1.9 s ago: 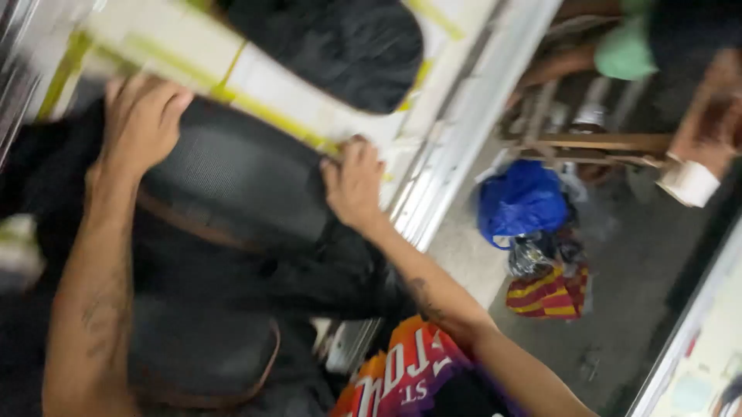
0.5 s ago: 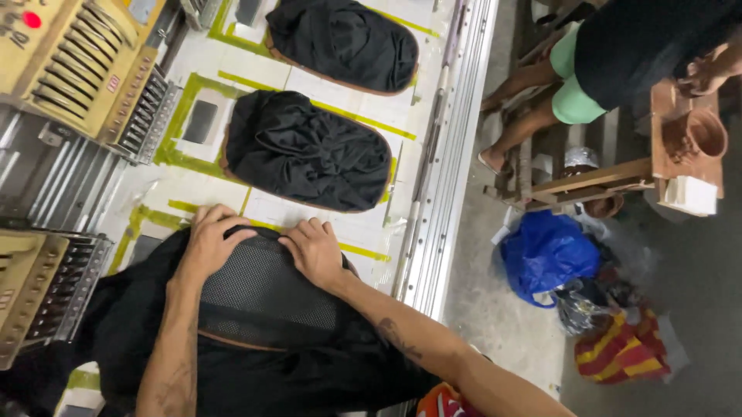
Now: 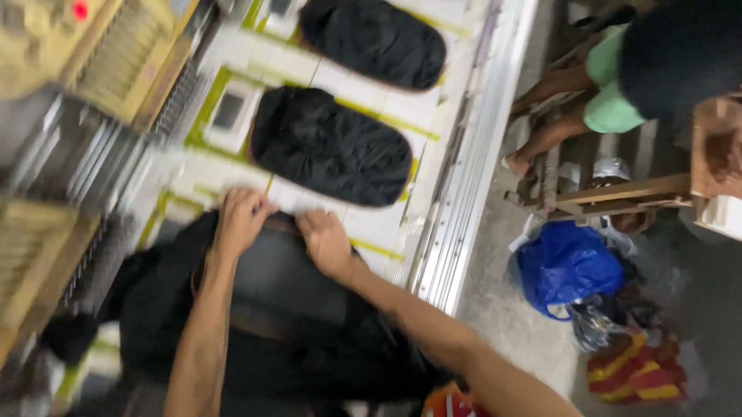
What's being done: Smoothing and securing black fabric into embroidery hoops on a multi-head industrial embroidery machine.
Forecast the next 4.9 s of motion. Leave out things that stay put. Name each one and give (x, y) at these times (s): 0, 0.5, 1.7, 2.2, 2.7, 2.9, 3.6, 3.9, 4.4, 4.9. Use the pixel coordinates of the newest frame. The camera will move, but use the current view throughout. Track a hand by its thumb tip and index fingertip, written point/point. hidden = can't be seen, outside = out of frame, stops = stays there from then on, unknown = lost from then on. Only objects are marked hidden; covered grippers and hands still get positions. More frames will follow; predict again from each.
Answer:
black garment with mesh panel: (278, 301) (261, 293) (287, 279) (278, 293) (278, 301) (272, 296) (269, 279) (254, 315) (261, 274) (274, 274)
left hand: (277, 205)/(264, 203) (305, 212)/(299, 211) unknown
right hand: (302, 224)/(299, 221) (356, 248)/(354, 239) (211, 220)/(194, 202) (198, 206)/(200, 202) (187, 250)/(170, 218) (175, 270)/(148, 245) (330, 385)/(297, 368) (210, 329)/(177, 350) (192, 281)/(186, 289) unknown

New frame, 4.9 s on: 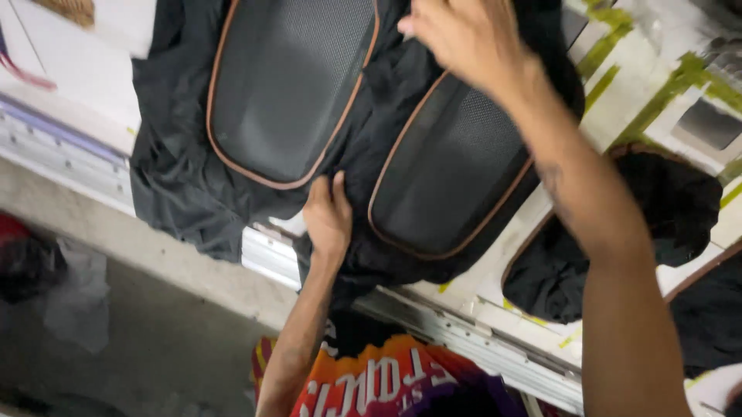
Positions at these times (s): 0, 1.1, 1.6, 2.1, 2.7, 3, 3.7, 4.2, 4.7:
black garment with mesh panel: (441, 168) (443, 167) (446, 167) (442, 179) (430, 156) (436, 157) (434, 164) stops
black garment with mesh panel: (580, 237) (580, 237) (580, 237) (580, 237) (580, 237) (580, 237) (608, 259) (638, 308) (638, 308)
left hand: (345, 181)/(338, 194) (388, 181)/(377, 146) (444, 101)/(428, 50) (433, 101)/(436, 57) (511, 197)/(550, 168) (530, 221)/(557, 185) (571, 250)/(565, 221) (480, 339)/(477, 315) (562, 374)/(573, 357)

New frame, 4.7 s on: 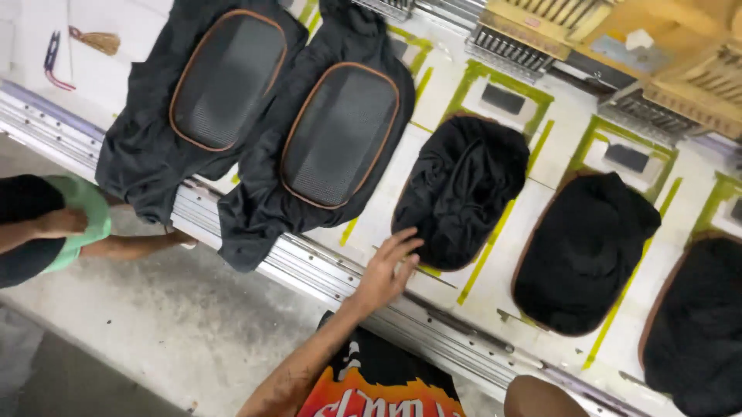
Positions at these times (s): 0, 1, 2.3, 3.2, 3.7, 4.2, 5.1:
black garment with mesh panel: (460, 191) (452, 171) (446, 177) (436, 176) (431, 189) (426, 188) (443, 198)
left hand: (418, 257)/(424, 241) (364, 181)/(367, 177) (405, 218)/(403, 223) (360, 230)/(335, 206) (383, 248)/(365, 214) (362, 241)/(357, 235) (452, 134)/(459, 113)

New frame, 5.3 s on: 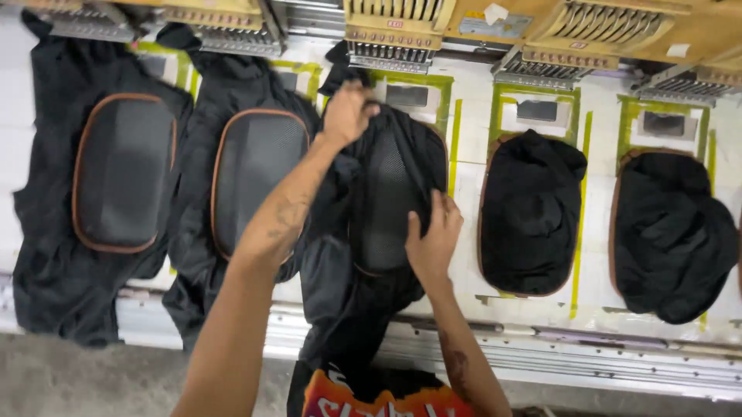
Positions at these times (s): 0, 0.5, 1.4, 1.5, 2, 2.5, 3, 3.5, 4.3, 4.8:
black garment with mesh panel: (377, 208) (376, 193) (393, 193) (397, 191) (396, 192) (393, 191) (386, 192) (385, 173) (386, 169) (380, 192)
left hand: (376, 107)/(374, 98) (360, 93)/(362, 79) (432, 128)/(435, 131) (432, 132)/(432, 132) (424, 166)/(432, 160) (446, 191)/(453, 183) (457, 194)/(453, 186) (427, 131)/(437, 117) (445, 119)/(436, 117) unknown
right hand: (414, 207)/(432, 185) (427, 138)/(428, 112) (423, 277)/(419, 281) (426, 278)/(427, 274) (430, 243)/(441, 241) (446, 200)/(452, 197) (446, 200)/(448, 199) (435, 143)/(436, 129) (444, 122)/(445, 122) (445, 130)/(456, 140)

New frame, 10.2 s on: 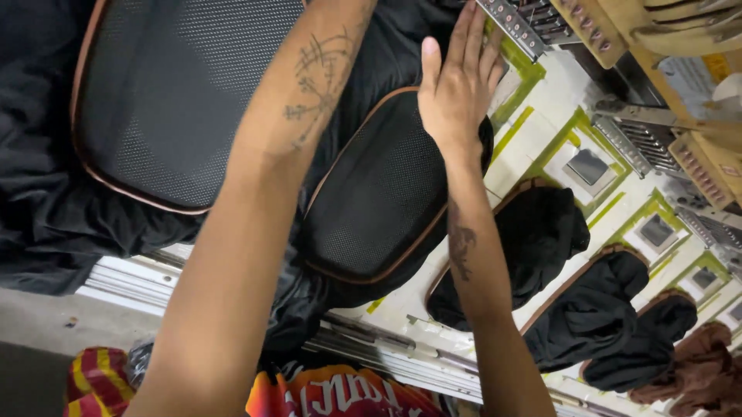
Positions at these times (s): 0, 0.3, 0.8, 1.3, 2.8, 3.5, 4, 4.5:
black garment with mesh panel: (377, 185) (376, 190) (375, 185) (358, 233) (386, 226) (381, 230) (419, 259) (424, 302)
left hand: (415, 8)/(414, 20) (428, 27)/(426, 36) (437, 47)/(437, 56) (381, 145)/(385, 122) (465, 174)/(501, 158) (461, 198)/(497, 178) (343, 352)/(363, 323) (494, 309)/(496, 285)
right hand: (431, 45)/(470, 6) (436, 66)/(465, 31) (428, 47)/(462, 12) (428, 134)/(454, 104) (427, 201)/(471, 185) (459, 185)/(501, 171) (453, 291)/(486, 273) (533, 328)/(540, 327)

